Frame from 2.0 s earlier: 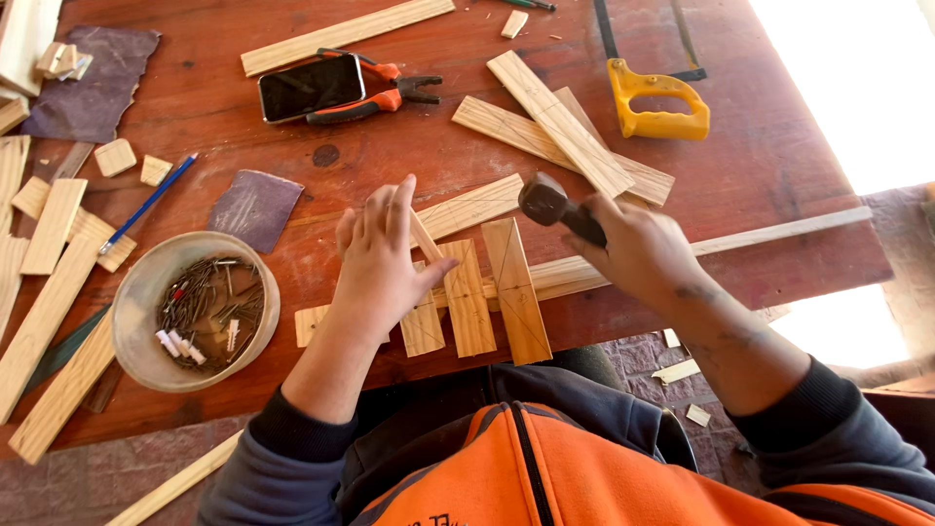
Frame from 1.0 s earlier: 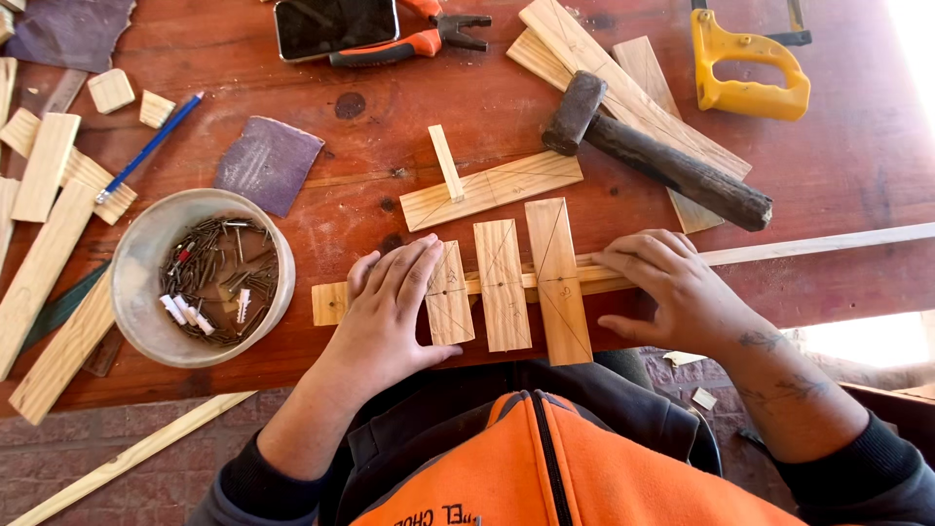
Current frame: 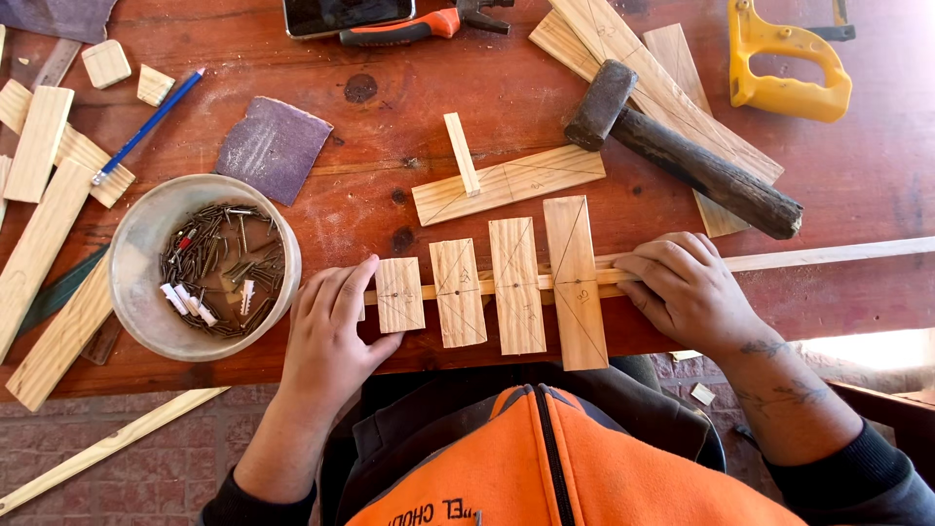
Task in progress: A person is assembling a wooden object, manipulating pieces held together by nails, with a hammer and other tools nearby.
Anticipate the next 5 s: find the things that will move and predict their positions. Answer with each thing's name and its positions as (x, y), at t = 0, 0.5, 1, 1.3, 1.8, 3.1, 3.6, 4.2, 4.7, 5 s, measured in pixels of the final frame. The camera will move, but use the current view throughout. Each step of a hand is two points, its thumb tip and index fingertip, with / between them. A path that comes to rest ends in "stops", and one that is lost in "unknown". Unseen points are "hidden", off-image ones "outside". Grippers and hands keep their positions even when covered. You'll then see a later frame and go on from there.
long wooden stick with nailed slats and board: (576, 281) (585, 274) (604, 264) (614, 247) (601, 216) (529, 278) (531, 292) (505, 295) (513, 294) (511, 284)
left hand: (397, 329)/(372, 260) (399, 330)/(359, 248) (405, 291)/(373, 236) (390, 281)/(354, 235) (487, 300)/(493, 266) (556, 303)/(547, 252) (571, 314)/(562, 283) (667, 356)/(641, 319) (654, 352)/(643, 318) (629, 338)/(627, 315)
right hand: (618, 284)/(616, 263) (617, 292)/(623, 245) (639, 280)/(644, 247) (646, 257)/(649, 231) (638, 240)/(641, 225) (666, 329)/(692, 325) (662, 327)/(690, 329) (635, 346)/(663, 336) (649, 340)/(667, 320) (645, 332)/(673, 325)

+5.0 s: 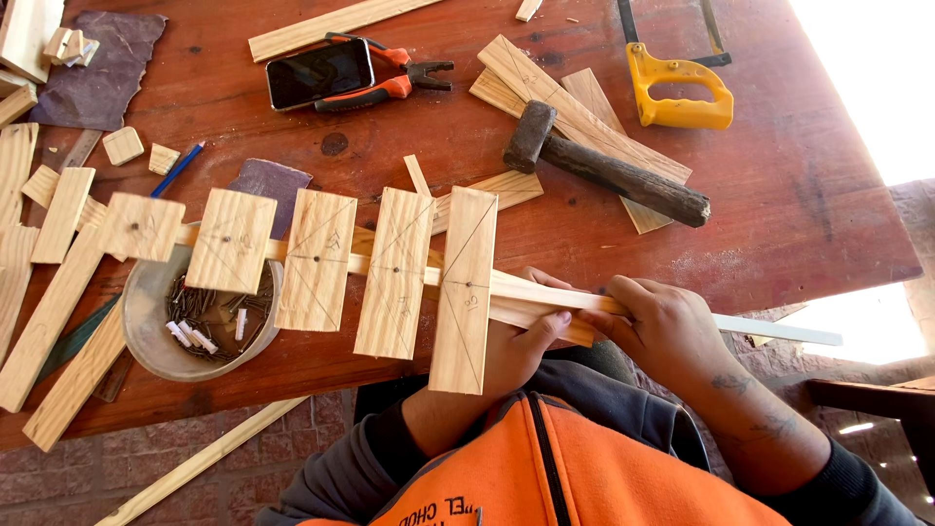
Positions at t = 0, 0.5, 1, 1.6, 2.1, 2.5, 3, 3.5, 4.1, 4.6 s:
long wooden stick with nailed slats and board: (466, 285) (458, 278) (462, 272) (458, 290) (477, 289) (473, 286) (474, 282) (465, 260) (458, 277) (485, 255)
left hand: (561, 311)/(561, 295) (545, 308)/(554, 298) (555, 316)/(550, 290) (577, 340)/(532, 299) (586, 338)/(543, 302) (582, 325)/(560, 307) (563, 321)/(553, 300) (561, 318)/(570, 301) (567, 321)/(565, 292) (520, 297)/(518, 254)
right hand: (586, 314)/(612, 306) (579, 311)/(602, 309) (576, 320)/(595, 320) (551, 359)/(578, 349) (555, 356)/(583, 351) (579, 331)/(595, 332) (587, 327)/(605, 325) (580, 323)/(596, 319) (580, 327)/(598, 326) (593, 315)/(607, 322)

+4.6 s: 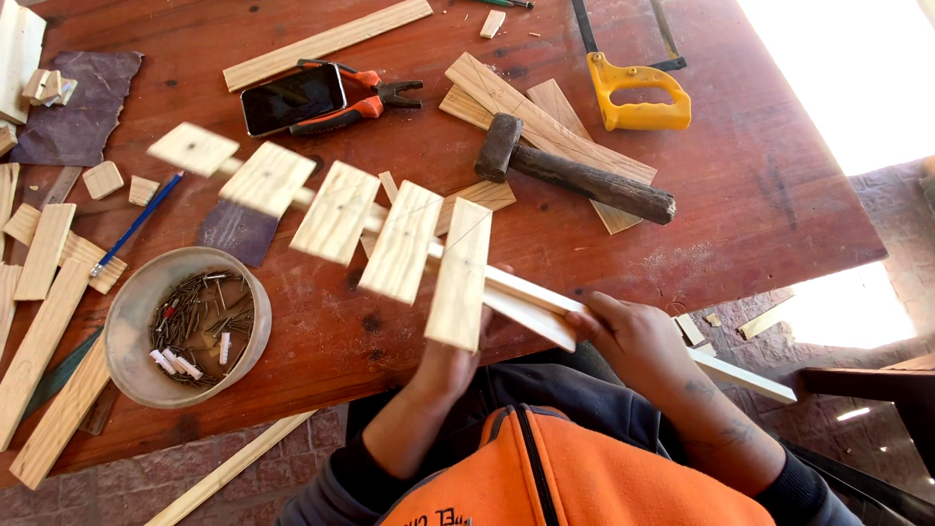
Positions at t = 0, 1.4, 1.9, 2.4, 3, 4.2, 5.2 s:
small sledgehammer with dark handle: (565, 171) (565, 171) (565, 171) (554, 164) (696, 360) (694, 361) (727, 395)
long wooden stick with nailed slats and board: (463, 266) (498, 293) (506, 286) (507, 297) (520, 311) (530, 319) (594, 319)
left hand: (498, 305)/(496, 263) (357, 268)/(372, 249) (382, 313)/(381, 279) (375, 339)/(374, 312) (408, 368)/(410, 332) (469, 389)/(494, 298) (529, 387)/(559, 299)
right hand: (573, 317)/(588, 323) (608, 335)/(624, 334) (610, 291)/(627, 263) (556, 196)/(567, 160) (678, 388)/(715, 375) (672, 383)/(703, 368) (708, 411)/(719, 377)

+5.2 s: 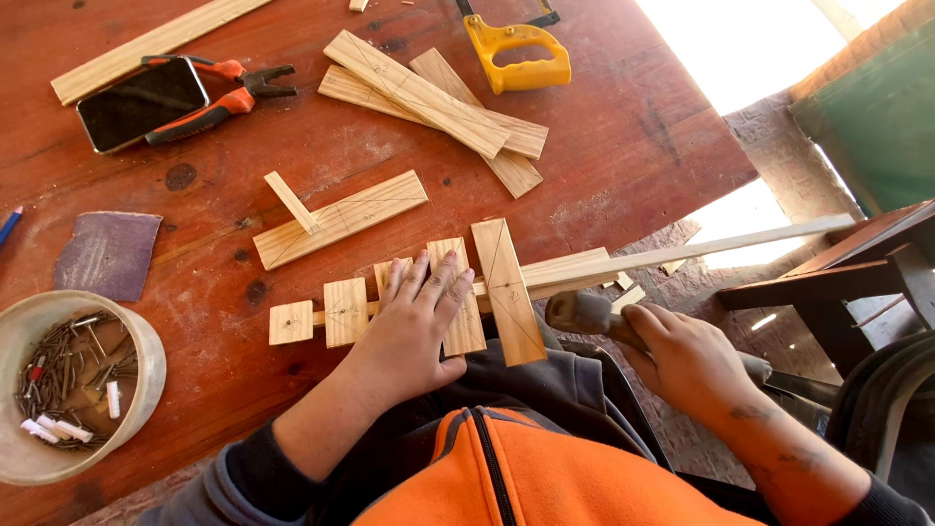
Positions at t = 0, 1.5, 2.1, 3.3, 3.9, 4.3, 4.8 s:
small sledgehammer with dark handle: (636, 333) (634, 320) (647, 288) (559, 198) stops
long wooden stick with nailed slats and board: (507, 286) (500, 282) (491, 289) (410, 283) (395, 296) stops
left hand: (458, 367)/(470, 274) (437, 295)/(449, 272) (376, 320)/(396, 273) (263, 258)/(259, 243) (325, 334)/(312, 288) (333, 339)/(312, 304) (331, 334)/(309, 301)
right hand: (624, 351)/(629, 317) (622, 340)/(625, 304) (638, 309)/(649, 277) (504, 297)/(484, 248) (475, 301)/(463, 257) (472, 288)/(459, 247) (470, 294)/(461, 247)

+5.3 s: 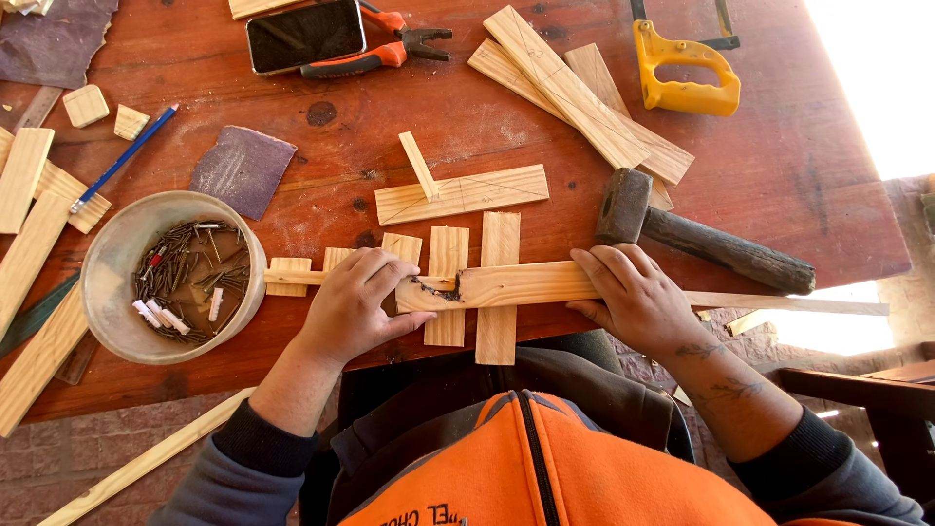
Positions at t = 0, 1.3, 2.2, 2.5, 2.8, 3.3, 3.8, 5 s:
left hand: (429, 309)/(415, 274) (435, 328)/(411, 295) (421, 359)/(415, 327) (429, 355)/(430, 313) (425, 352)/(435, 325) (456, 366)/(458, 366) (506, 361)/(496, 370) (418, 250)/(460, 222)
right hand: (570, 303)/(577, 254) (570, 300)/(565, 250) (573, 272)/(610, 241) (568, 271)/(592, 238) (550, 300)/(560, 251) (544, 308)/(549, 238) (542, 303)/(532, 263) (539, 305)/(529, 262)

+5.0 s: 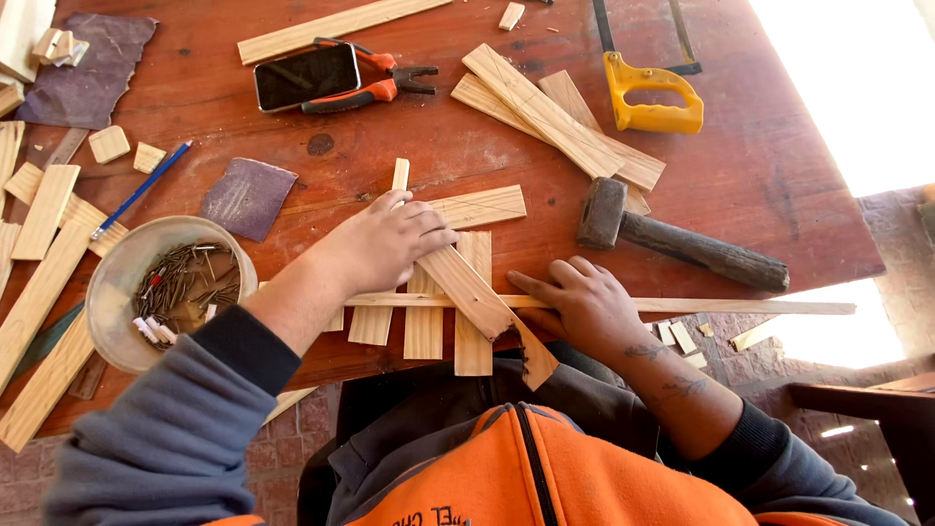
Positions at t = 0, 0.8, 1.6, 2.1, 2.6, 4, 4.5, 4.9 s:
left hand: (407, 264)/(445, 237) (394, 282)/(418, 241) (386, 279)/(398, 233) (377, 284)/(389, 239) (408, 248)/(399, 230) (460, 213)/(461, 186) (543, 250)/(551, 223) (493, 215)/(487, 190)
right hand: (521, 312)/(509, 272) (549, 309)/(519, 280) (552, 356)/(521, 313) (551, 344)/(519, 318) (540, 377)/(515, 308) (539, 375)/(508, 323) (531, 313)/(519, 297) (534, 309)/(521, 295)

